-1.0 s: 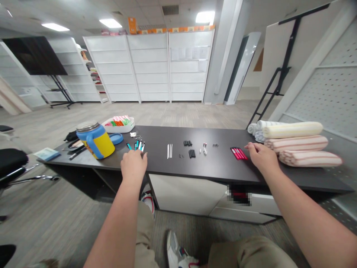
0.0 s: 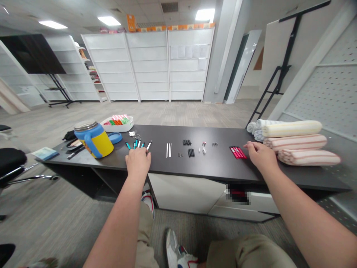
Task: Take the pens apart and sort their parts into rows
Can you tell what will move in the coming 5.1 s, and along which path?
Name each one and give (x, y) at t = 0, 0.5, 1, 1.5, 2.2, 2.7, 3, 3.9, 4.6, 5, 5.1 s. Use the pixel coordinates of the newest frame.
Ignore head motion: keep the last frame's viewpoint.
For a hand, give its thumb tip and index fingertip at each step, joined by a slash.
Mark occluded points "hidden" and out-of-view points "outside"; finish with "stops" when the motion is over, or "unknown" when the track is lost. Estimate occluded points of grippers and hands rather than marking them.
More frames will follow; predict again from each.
black and white pen: (148, 147) (149, 147) (178, 153) (190, 158) (191, 157) (189, 157) stops
left hand: (149, 153)/(147, 153) (145, 154)/(142, 155) (170, 155)/(171, 153) (181, 160)/(182, 159) (182, 159)/(182, 161) (180, 157)/(180, 161) (180, 156)/(180, 161) (179, 154)/(178, 163) stops
right hand: (249, 144)/(245, 148) (249, 144)/(245, 147) (222, 152)/(225, 162) (203, 155)/(206, 164) (204, 154)/(207, 162) unknown

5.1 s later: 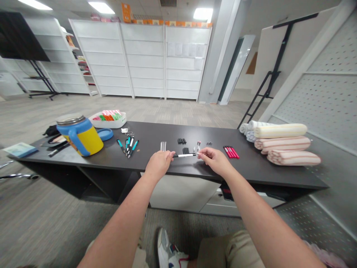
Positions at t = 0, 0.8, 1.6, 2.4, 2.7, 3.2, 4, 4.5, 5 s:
left hand: (173, 153)/(171, 161) (172, 153)/(170, 160) (175, 154)/(173, 162) (175, 153)/(173, 158) (178, 153)/(177, 153) (185, 149)/(187, 149) (185, 162)/(185, 160) stops
right hand: (199, 155)/(198, 156) (195, 142)/(195, 142) (190, 158)/(188, 160) (191, 160)/(189, 165) (192, 159)/(190, 162) (193, 157)/(189, 158) (190, 161)/(190, 161) (190, 160)/(189, 162) (193, 160)/(193, 159)

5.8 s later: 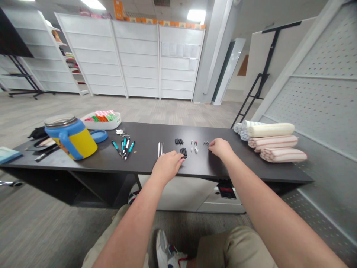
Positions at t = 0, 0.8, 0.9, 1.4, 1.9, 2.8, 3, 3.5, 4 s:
left hand: (183, 160)/(183, 158) (184, 160)/(183, 155) (183, 161)/(183, 157) (184, 161)/(181, 163) (186, 160)/(180, 162) (187, 159)/(182, 160) (187, 159)/(179, 161) (190, 157)/(177, 162) (189, 155)/(177, 161)
right hand: (211, 149)/(210, 148) (194, 154)/(193, 154) (188, 159)/(187, 157) (187, 159)/(186, 161) (188, 157)/(187, 159) (191, 154)/(191, 156) (191, 154)/(191, 156) (192, 153)/(192, 155) (202, 147)/(201, 149)

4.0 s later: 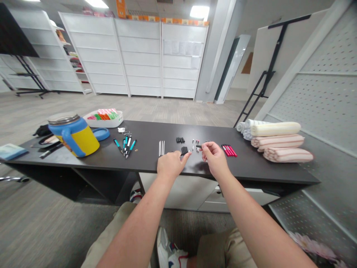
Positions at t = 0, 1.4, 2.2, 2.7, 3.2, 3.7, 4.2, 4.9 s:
black pen grip section: (199, 147) (191, 143) hidden hidden hidden hidden hidden hidden
left hand: (190, 154)/(178, 160) (189, 155)/(180, 159) (187, 162)/(183, 162) (187, 162)/(183, 162) (188, 161)/(182, 162) (185, 162)/(179, 162) stops
right hand: (203, 146)/(203, 148) (194, 142)/(193, 148) (188, 158)/(188, 163) (189, 156)/(190, 162) (189, 157)/(192, 165) (188, 158)/(188, 159) (188, 158)/(189, 165) (188, 159)/(187, 160)

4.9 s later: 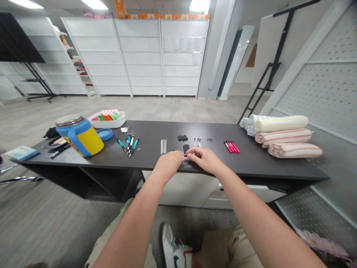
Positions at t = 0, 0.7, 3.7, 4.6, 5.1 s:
left hand: (186, 159)/(181, 159) (185, 159)/(181, 158) (165, 142)/(168, 144) (163, 147)/(165, 150) (166, 148)/(169, 151)
right hand: (189, 156)/(188, 157) (189, 156)/(188, 158) (190, 153)/(189, 149) (189, 153)/(188, 153) (180, 150)/(179, 150)

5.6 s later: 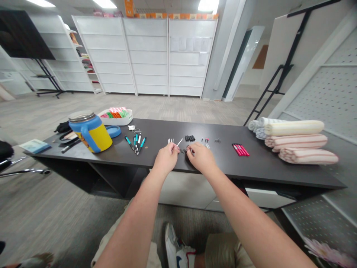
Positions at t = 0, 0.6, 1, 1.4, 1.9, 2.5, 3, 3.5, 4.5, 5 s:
black and white pen: hidden hidden hidden hidden hidden (158, 151) (162, 153) (163, 150) (182, 157) (188, 154)
white ink refill: (179, 143) (181, 143) (182, 143) (179, 153) (180, 151) (165, 145) (166, 146) stops
left hand: (176, 147)/(178, 151) (177, 148)/(180, 151) (178, 148)/(180, 151) (182, 154)/(183, 156) (174, 153)/(174, 156) (164, 149)/(159, 153) (166, 153)/(164, 154) (164, 150)/(166, 149) (182, 160)/(187, 151) (189, 155)/(187, 152)
right hand: (189, 149)/(188, 151) (188, 150)/(188, 154) (187, 148)/(187, 148) (187, 151)/(183, 149) (188, 150)/(185, 144) (190, 149)/(188, 143) (190, 149)/(187, 146) (190, 149)/(187, 147) (185, 159)/(185, 160) (189, 159)/(190, 162)

